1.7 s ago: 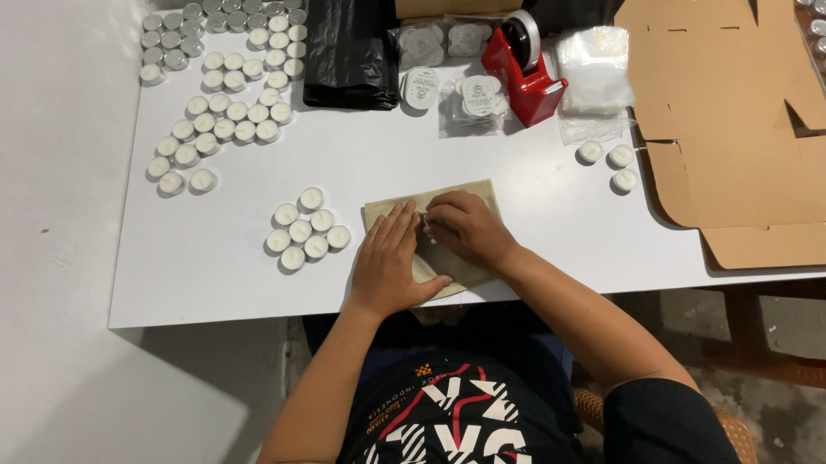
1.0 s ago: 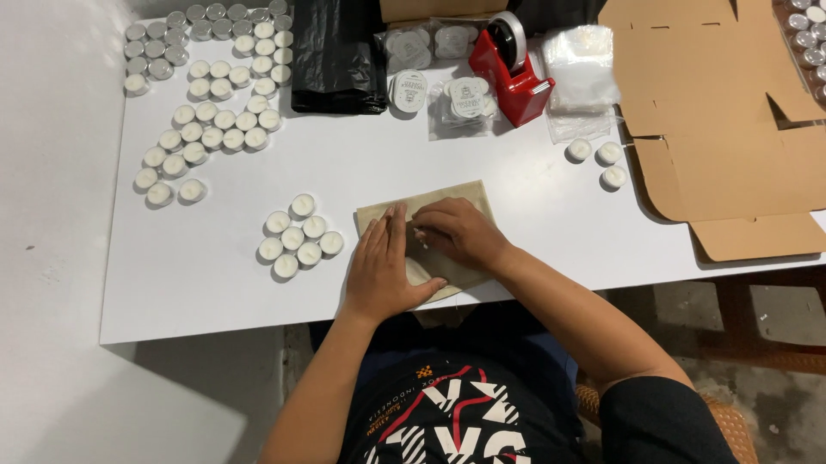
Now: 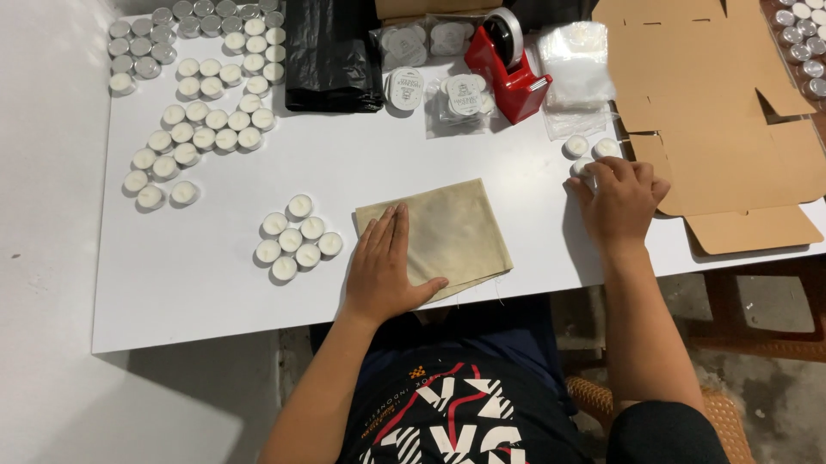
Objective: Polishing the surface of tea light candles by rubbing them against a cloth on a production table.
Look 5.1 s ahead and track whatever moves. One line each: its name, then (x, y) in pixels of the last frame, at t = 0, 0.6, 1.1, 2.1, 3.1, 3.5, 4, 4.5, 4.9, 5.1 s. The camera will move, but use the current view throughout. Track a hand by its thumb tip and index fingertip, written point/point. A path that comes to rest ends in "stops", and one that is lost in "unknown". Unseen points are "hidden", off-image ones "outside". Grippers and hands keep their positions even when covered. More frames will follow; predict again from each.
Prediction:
white tea light candle: (299, 206) (300, 204) (388, 224) (419, 251) (422, 253) (438, 205) (413, 258) (443, 196) (414, 261) (446, 192)
left hand: (448, 285)/(405, 210) (312, 208)/(304, 185) (400, 233)/(405, 204) (426, 283)/(403, 208) (432, 289)/(400, 210) (439, 288)/(400, 209) (425, 283)/(399, 209) (443, 290)/(398, 210) (427, 288)/(398, 209) (442, 290)/(399, 211)
right hand: (577, 179)/(591, 173) (471, 238)/(475, 220) (472, 237)/(475, 220) (418, 269)/(411, 246) (423, 269)/(416, 243) (441, 218)/(440, 195) (414, 269)/(412, 250) (445, 207)/(446, 186) (418, 262)/(412, 238) (448, 202)/(449, 183)

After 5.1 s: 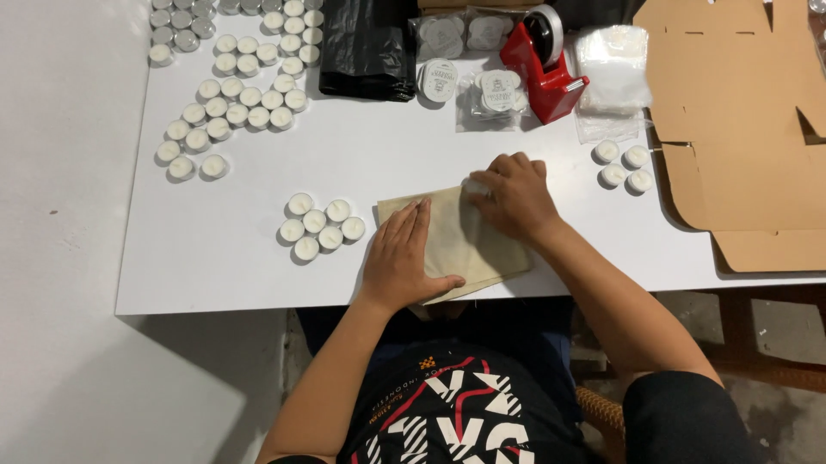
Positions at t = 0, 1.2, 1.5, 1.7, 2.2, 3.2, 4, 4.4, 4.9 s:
white tea light candle: (474, 188) (470, 188) (472, 187) (441, 237) (439, 244) (438, 254) (469, 211) (446, 261) (487, 214)
left hand: (462, 285)/(426, 203) (461, 292)/(426, 202) (460, 294)/(424, 203) (452, 289)/(426, 201) (445, 285)/(425, 199) (448, 285)/(426, 201) (458, 293)/(424, 202) (447, 288)/(430, 205) (460, 293)/(436, 214)
right hand: (473, 199)/(476, 180) (467, 198)/(472, 181) (471, 197)/(475, 178) (440, 254)/(440, 231) (437, 260)/(437, 239) (436, 271)/(435, 248) (467, 225)/(473, 206) (442, 276)/(441, 254) (486, 227)/(485, 206)

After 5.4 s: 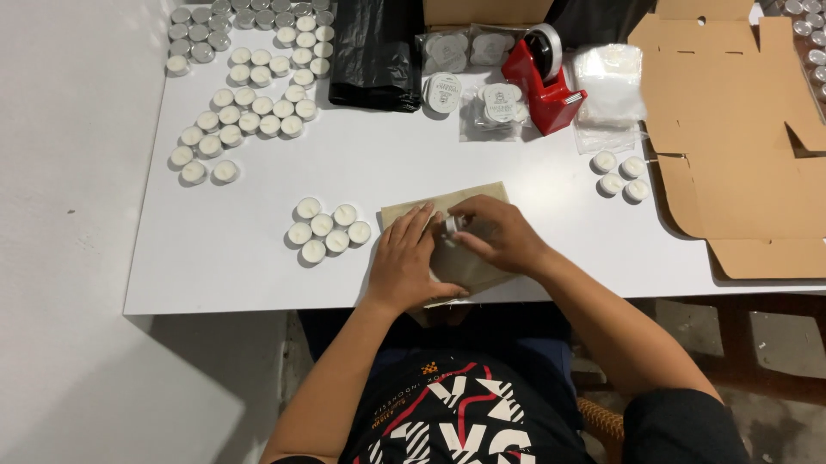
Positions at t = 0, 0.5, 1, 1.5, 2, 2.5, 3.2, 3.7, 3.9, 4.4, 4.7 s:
white tea light candle: (453, 227) (445, 233) (443, 237) (441, 236) (442, 233) (445, 230) (442, 230) (442, 233) (442, 226) (441, 230) (439, 241)
left hand: (464, 297)/(439, 214) (441, 259)/(439, 225) (436, 257)/(437, 232) (435, 260)/(435, 226) (437, 261)/(435, 232) (441, 261)/(437, 232) (441, 263)/(436, 233) (442, 263)/(435, 235) (444, 262)/(436, 234) (442, 263)/(435, 233) (434, 264)/(437, 228)
right hand: (456, 235)/(450, 212) (443, 237)/(444, 220) (438, 244)/(444, 228) (437, 244)/(441, 224) (440, 244)/(439, 222) (448, 227)/(445, 219) (439, 240)/(439, 219) (444, 231)/(440, 221) (441, 236)/(442, 214) (438, 241)/(442, 222) (434, 253)/(444, 234)

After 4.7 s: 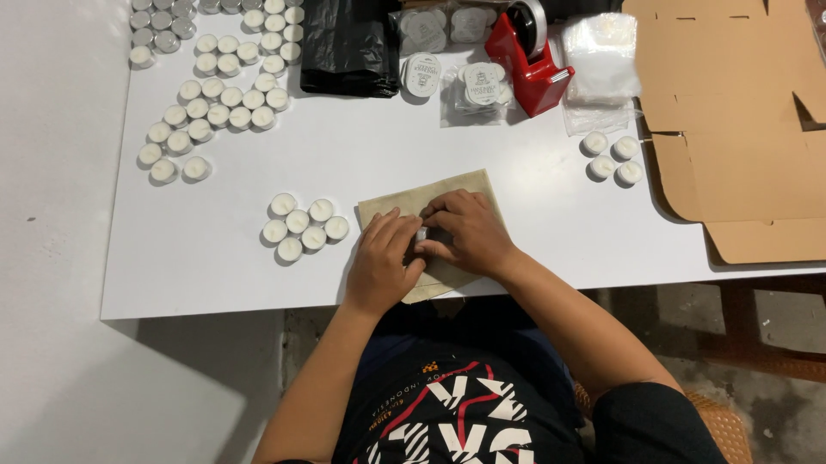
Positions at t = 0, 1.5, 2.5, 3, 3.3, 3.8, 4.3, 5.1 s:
white tea light candle: (422, 235) (416, 212) (420, 234) (388, 208) (392, 211) (430, 245) (414, 225) (397, 215)
left hand: (418, 258)/(419, 221) (415, 225)/(410, 201) (426, 244)/(429, 227) (395, 219)/(394, 198) (400, 224)/(400, 204) (434, 258)/(439, 236) (422, 236)/(425, 220) (403, 228)/(407, 212)
right hand: (416, 247)/(427, 226) (433, 224)/(430, 205) (426, 281)/(420, 198) stops

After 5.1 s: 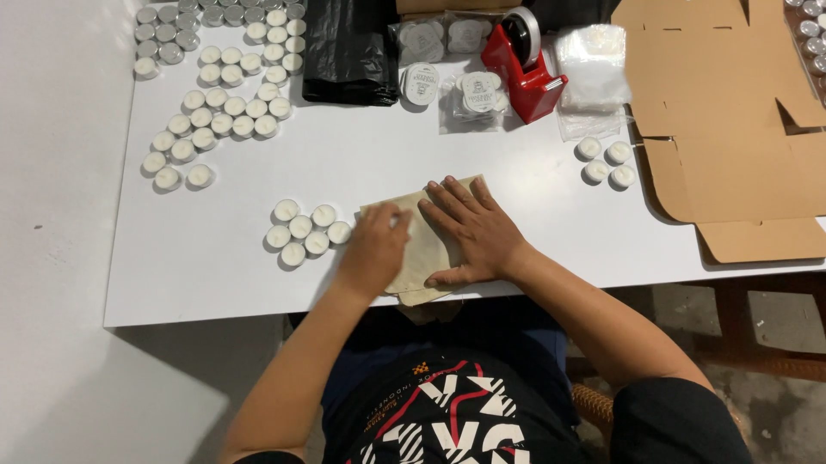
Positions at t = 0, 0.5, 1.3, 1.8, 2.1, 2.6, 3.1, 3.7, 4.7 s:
white tea light candle: (399, 219) (426, 246) (424, 238) (428, 241) (436, 241) (619, 214) (636, 218) stops
white tea light candle: (338, 232) (338, 232) (338, 232) (338, 232) (338, 232) (338, 232) (338, 232) (338, 230) (424, 240)
left hand: (404, 233)/(409, 216) (430, 259)/(435, 239) (427, 253)/(417, 228) (424, 263)/(414, 220) (426, 267)/(414, 215) (431, 270)/(437, 231) (430, 270)/(434, 230) (344, 242)/(348, 222) (436, 257)/(428, 213)
right hand: (428, 285)/(421, 203) (429, 284)/(421, 202) (432, 252)/(422, 216) (426, 257)/(421, 232) (432, 254)/(430, 228) (610, 217)/(627, 205) (614, 215)/(643, 201) (464, 248)/(468, 221) (463, 251)/(467, 223)

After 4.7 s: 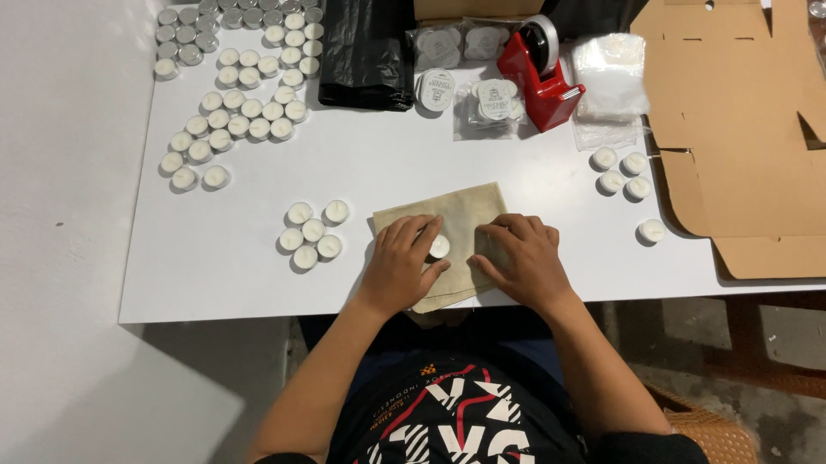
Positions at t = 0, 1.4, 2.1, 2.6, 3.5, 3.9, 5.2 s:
white tea light candle: (438, 246) (457, 204) (465, 213) (458, 229) (461, 222) (450, 234) (443, 211)
left hand: (449, 263)/(441, 219) (453, 292)/(423, 211) (459, 308)/(426, 213) (449, 296)/(428, 211) (460, 286)/(433, 205) (448, 272)/(428, 201) (449, 277)/(424, 207)
right hand: (476, 258)/(481, 231) (457, 218)/(454, 195) (461, 225)/(461, 206) (452, 238)/(456, 218) (455, 234)/(456, 215) (446, 249)/(444, 227) (441, 223)/(439, 204)

